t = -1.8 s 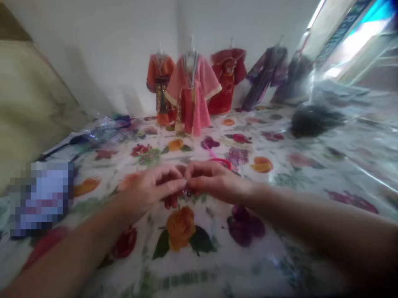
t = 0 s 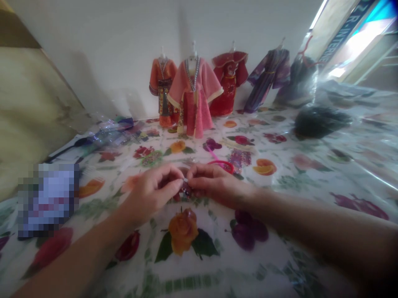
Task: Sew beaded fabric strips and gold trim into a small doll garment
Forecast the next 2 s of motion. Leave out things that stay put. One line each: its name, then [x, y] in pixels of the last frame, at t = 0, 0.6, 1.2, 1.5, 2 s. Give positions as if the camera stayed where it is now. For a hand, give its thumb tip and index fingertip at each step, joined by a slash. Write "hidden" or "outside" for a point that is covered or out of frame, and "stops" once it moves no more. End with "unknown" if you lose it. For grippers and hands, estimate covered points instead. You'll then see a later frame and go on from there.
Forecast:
small purple beaded piece: [185, 189] [184, 178] [187, 190] [187, 190] [187, 186]
left hand: [184, 178]/[183, 185] [181, 179]/[180, 183] [185, 189]/[185, 192] [187, 188]/[186, 190] [184, 182]/[183, 187]

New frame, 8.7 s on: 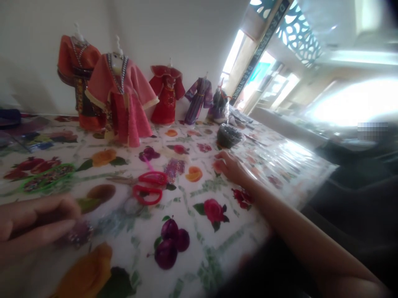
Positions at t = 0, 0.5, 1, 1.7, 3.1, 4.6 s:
small purple beaded piece: hidden hidden [85, 241] [78, 255] hidden [82, 229]
right hand: [221, 162]/[217, 159] [216, 166]/[217, 167] [208, 147]/[206, 147] [119, 162]/[118, 163] [145, 180]/[142, 178] [98, 256]/[80, 263]

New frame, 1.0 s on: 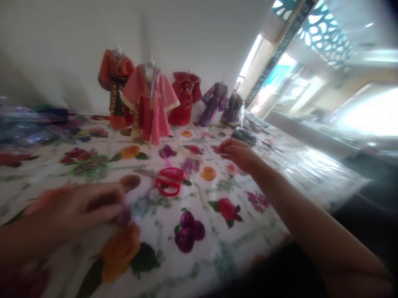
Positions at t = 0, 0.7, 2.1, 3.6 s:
small purple beaded piece: [124, 216] [120, 225] hidden [118, 208]
left hand: [127, 202]/[123, 215] [120, 216]/[114, 223] unknown
right hand: [225, 148]/[223, 147] [145, 156]/[144, 157] [167, 173]/[164, 171] [133, 230]/[118, 234]

